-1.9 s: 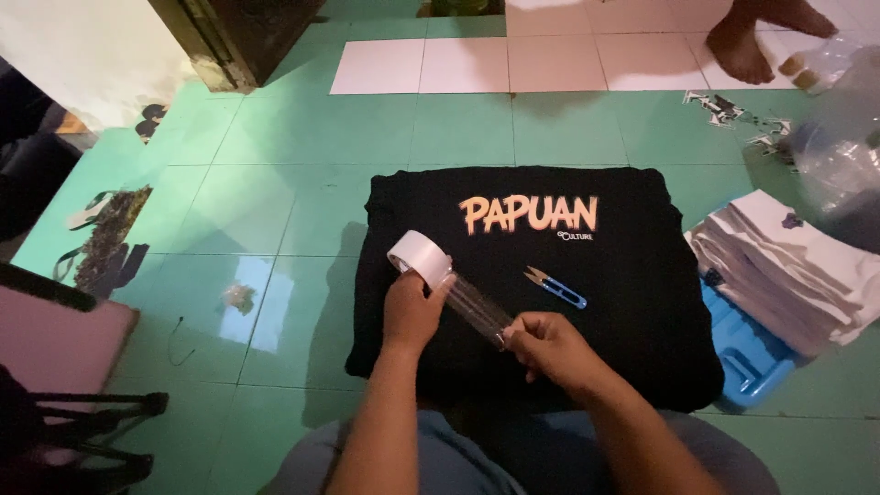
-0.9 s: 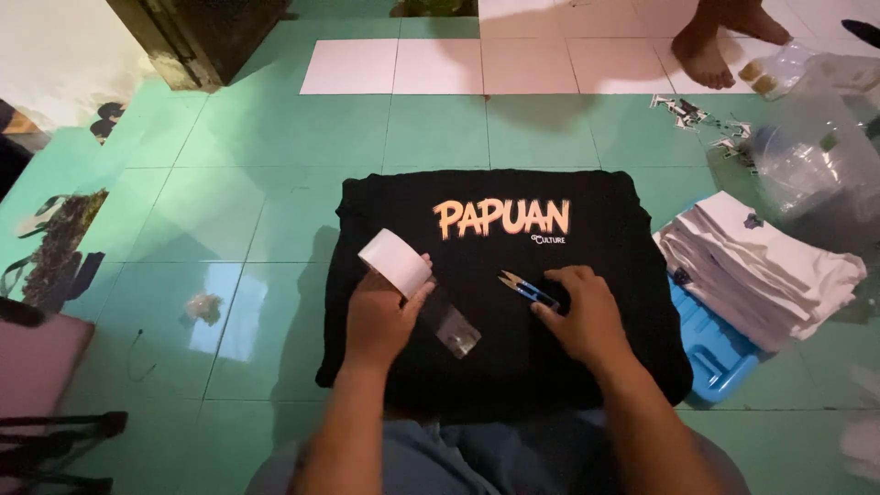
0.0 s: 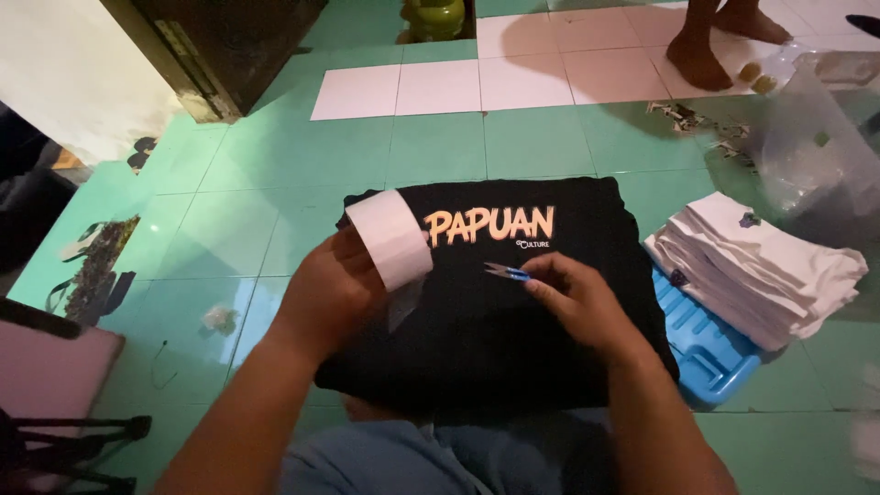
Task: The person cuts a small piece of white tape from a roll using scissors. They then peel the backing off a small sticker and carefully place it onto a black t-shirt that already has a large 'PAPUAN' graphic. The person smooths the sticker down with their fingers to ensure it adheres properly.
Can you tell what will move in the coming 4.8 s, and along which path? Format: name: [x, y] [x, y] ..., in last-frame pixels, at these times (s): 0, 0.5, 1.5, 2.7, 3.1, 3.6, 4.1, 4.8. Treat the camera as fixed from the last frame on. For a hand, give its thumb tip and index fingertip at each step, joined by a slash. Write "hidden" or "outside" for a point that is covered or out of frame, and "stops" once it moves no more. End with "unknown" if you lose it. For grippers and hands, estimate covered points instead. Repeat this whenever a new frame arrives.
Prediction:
white tape roll: [388, 239] [404, 221] [422, 230] [454, 237] [457, 239] [452, 232] stops
left hand: [406, 251]/[392, 269] [411, 254]/[429, 243] [433, 267]/[444, 246] [459, 276]/[474, 258] [460, 276]/[467, 266] [452, 262]/[457, 258] [451, 265]/[456, 258] [442, 258]/[450, 260]
right hand: [531, 290]/[523, 273] [533, 294]/[523, 272] [544, 276]/[535, 252] [536, 282]/[527, 262] stops

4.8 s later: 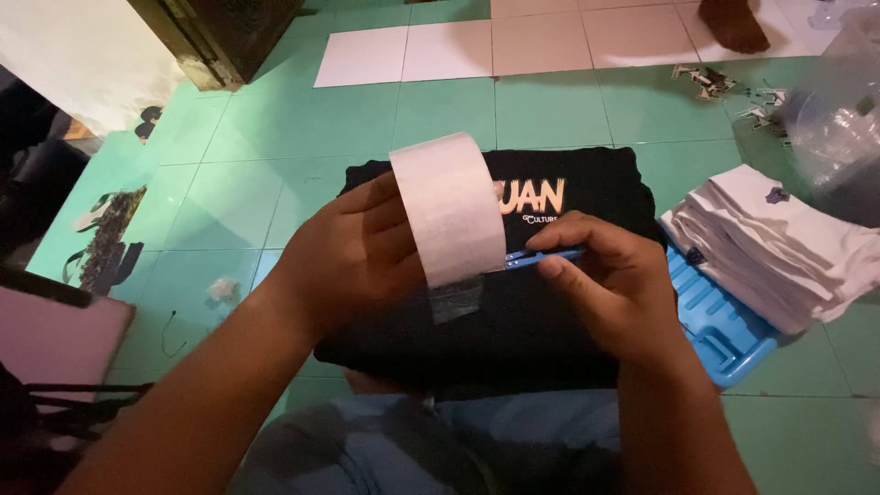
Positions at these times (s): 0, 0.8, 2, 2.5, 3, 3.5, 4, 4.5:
white tape roll: [447, 208] [442, 201] [441, 194] [445, 196] [448, 195] [446, 194] [439, 184] [410, 172]
blue thread snips: [525, 257] [531, 257] [545, 268] [544, 269] [553, 266] [564, 270] [569, 255] [491, 278]
left hand: [441, 237]/[450, 239] [456, 246]/[469, 218] [453, 236]/[470, 217] [441, 228]/[457, 227] [455, 234]/[468, 219] [455, 233]/[469, 219] [457, 216]/[478, 198] [424, 209]/[453, 191]
right hand: [540, 264]/[535, 247] [554, 261]/[547, 243] [572, 274]/[560, 258] [564, 276]/[562, 258] [576, 271]/[575, 251] [595, 275]/[587, 254] [609, 227]/[596, 240] [499, 268]/[496, 265]

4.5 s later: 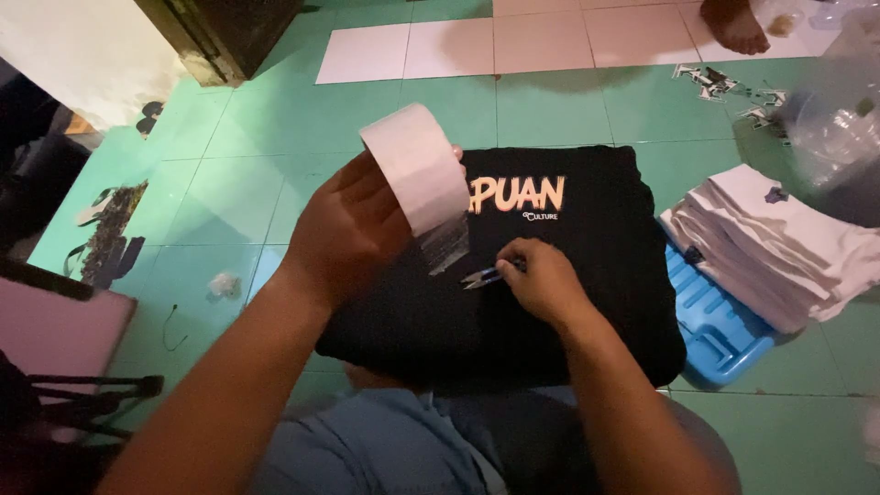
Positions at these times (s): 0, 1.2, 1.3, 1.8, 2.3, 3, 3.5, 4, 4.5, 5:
white tape roll: [415, 168] [394, 166] [395, 177] [398, 204] [391, 223] [397, 222] [425, 264] [428, 294] [424, 292] [418, 294]
small piece of clear tape: hidden [491, 251] [509, 248] [550, 242] [550, 168] [537, 215] stops
left hand: [428, 205]/[457, 186] [419, 196]/[408, 200] [413, 201]/[403, 208] [409, 246]/[404, 232] [401, 267]/[394, 248] [405, 267]/[398, 261] [431, 315]/[427, 310] [446, 321]/[445, 318] [434, 319]/[434, 308] [431, 318]/[419, 319]
right hand: [500, 265]/[498, 263] [505, 252]/[500, 258] [526, 243]/[519, 244] [568, 226]/[559, 220] [548, 155]/[554, 167] [460, 278]/[459, 255] [453, 296]/[455, 289] [449, 308]/[455, 308] [452, 338]/[458, 331] [454, 338]/[459, 333]

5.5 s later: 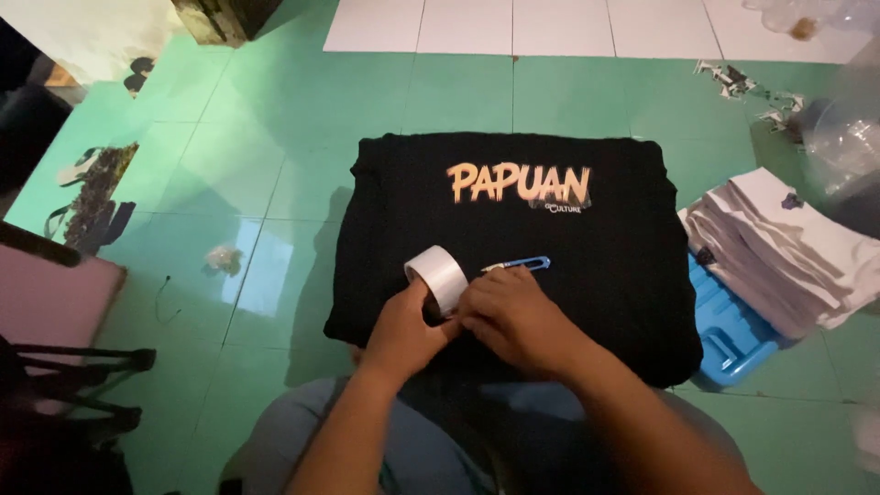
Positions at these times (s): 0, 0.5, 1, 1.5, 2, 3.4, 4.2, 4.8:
left hand: [461, 314]/[439, 302] [458, 332]/[440, 306] [448, 326]/[430, 318] [438, 326]/[436, 312] [438, 330]/[443, 317] [441, 317]/[441, 310] [442, 317]/[439, 316] [448, 308]/[438, 316]
right hand: [467, 330]/[469, 330] [462, 338]/[459, 332] [465, 339]/[461, 335] [450, 326]/[448, 324] [461, 343]/[455, 334] [451, 318]/[449, 321] [487, 289]/[474, 271] [460, 306]/[460, 307]

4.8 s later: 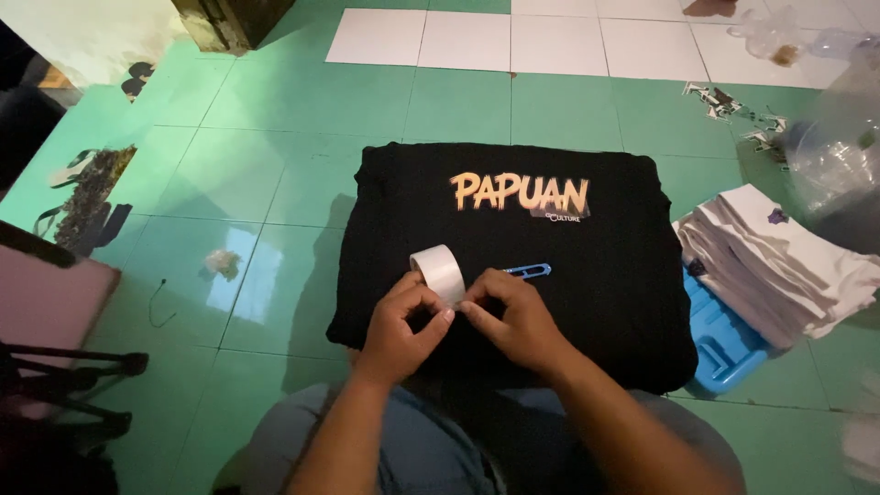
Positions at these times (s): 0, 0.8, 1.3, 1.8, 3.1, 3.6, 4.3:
white tape roll: [437, 275] [439, 273] [439, 272] [443, 274] [430, 278] [492, 327] [523, 343]
blue thread snips: [521, 272] [521, 272] [521, 272] [521, 272] [528, 270] [526, 325] hidden
left hand: [452, 310]/[442, 318] [436, 304]/[429, 274] [438, 306]/[431, 270] [445, 306]/[437, 274] [426, 300]/[405, 264] [481, 352]/[481, 309] [524, 379]/[529, 329]
right hand: [463, 308]/[463, 309] [450, 315]/[458, 314] [456, 305]/[461, 303] [458, 301]/[466, 307] [547, 280]/[543, 271] [525, 322]/[524, 322] [503, 343]/[507, 334]

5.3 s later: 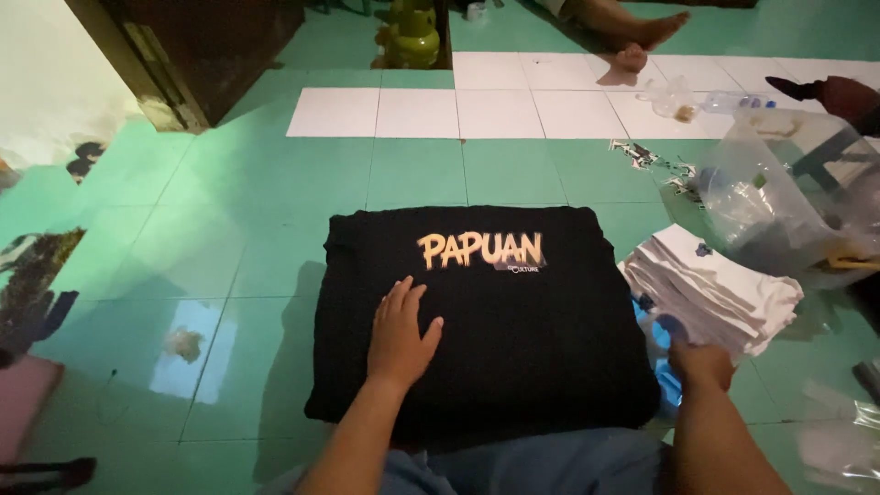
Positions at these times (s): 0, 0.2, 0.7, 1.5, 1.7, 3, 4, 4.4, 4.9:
white tape roll: [668, 331] [657, 328] [654, 328] stops
small piece of clear tape: [520, 264] [520, 264] [520, 264] [520, 264] [520, 264] [512, 267] [555, 245] [503, 313] [470, 308]
left hand: [439, 322]/[423, 291] [441, 321]/[426, 290] [440, 321]/[427, 294] [444, 306]/[431, 283] [483, 262]/[485, 239] [485, 251]/[495, 237] [495, 252]/[483, 225] [488, 314]/[489, 299] [457, 314]/[453, 307]
right hand: [664, 328]/[683, 354] [660, 335]/[679, 351] [634, 273]/[637, 265] [543, 247]/[544, 246] [530, 252]/[535, 247] [528, 256]/[534, 256] [564, 239]/[566, 238] [516, 303]/[514, 299] [488, 307]/[488, 307]

